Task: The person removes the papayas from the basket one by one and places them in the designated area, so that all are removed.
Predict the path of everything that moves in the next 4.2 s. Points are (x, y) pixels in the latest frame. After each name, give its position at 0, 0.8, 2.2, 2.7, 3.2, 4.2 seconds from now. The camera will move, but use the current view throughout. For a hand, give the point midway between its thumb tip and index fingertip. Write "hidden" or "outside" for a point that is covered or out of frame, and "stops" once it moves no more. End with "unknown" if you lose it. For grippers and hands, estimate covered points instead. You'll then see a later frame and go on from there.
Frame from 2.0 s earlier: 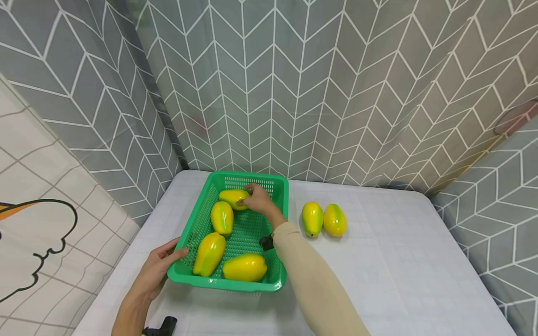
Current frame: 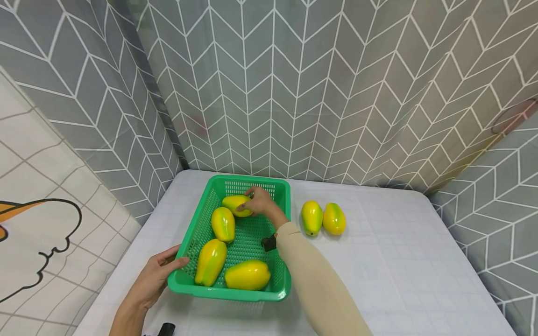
yellow-green papaya: (238, 205) (244, 198) (268, 179) (287, 177) (306, 179) (340, 186)
right hand: (238, 202) (246, 195) (269, 174) (290, 172) (309, 175) (345, 182)

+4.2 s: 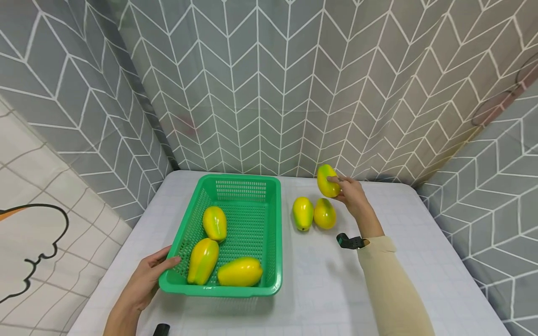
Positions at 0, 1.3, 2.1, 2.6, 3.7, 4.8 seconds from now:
yellow-green papaya: (328, 181) (345, 202) (345, 209) stops
right hand: (333, 177) (351, 200) (350, 208) (350, 208) (359, 188) (327, 175)

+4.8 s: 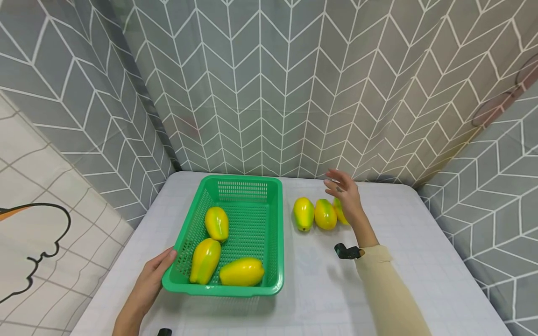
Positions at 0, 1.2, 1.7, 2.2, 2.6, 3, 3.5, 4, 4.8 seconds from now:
right hand: (328, 175) (285, 168) (265, 168) (250, 169) (239, 175) (226, 183) (215, 189) (207, 193) (207, 203)

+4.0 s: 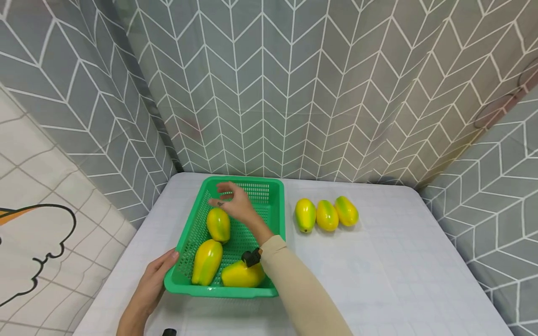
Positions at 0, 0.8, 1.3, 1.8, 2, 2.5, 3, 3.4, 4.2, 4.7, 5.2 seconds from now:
yellow-green papaya: (219, 225) (219, 225) (219, 225) (218, 225) (218, 225) (217, 221) (220, 211) (227, 202) (254, 192) (271, 187) (288, 188)
right hand: (209, 194) (209, 204) (209, 210) (209, 214) (209, 216) (208, 211) (213, 199) (221, 189) (248, 179) (268, 174) (286, 176)

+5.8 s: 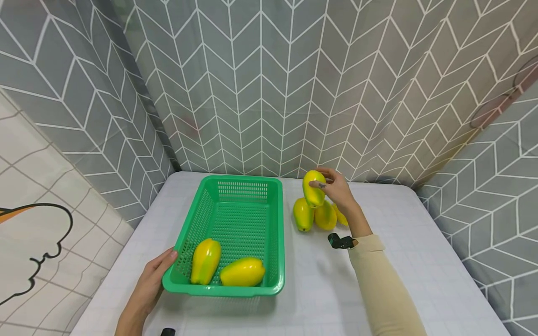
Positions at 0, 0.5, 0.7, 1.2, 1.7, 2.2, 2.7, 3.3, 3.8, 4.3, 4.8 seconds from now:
yellow-green papaya: (314, 189) (334, 191) (341, 191) (360, 194) (366, 201) (366, 206) (365, 210) stops
right hand: (313, 176) (334, 179) (343, 178) (362, 182) (369, 190) (370, 194) (369, 199) (367, 202) (373, 196) (374, 182) (361, 175)

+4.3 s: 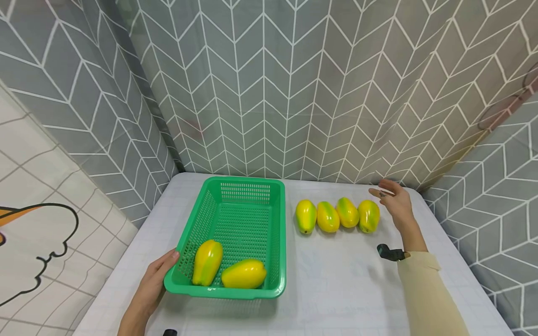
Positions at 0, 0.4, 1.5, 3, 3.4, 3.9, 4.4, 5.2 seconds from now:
right hand: (378, 184) (365, 177) (322, 168) (267, 175) (252, 180) (237, 186) (225, 191) (207, 203)

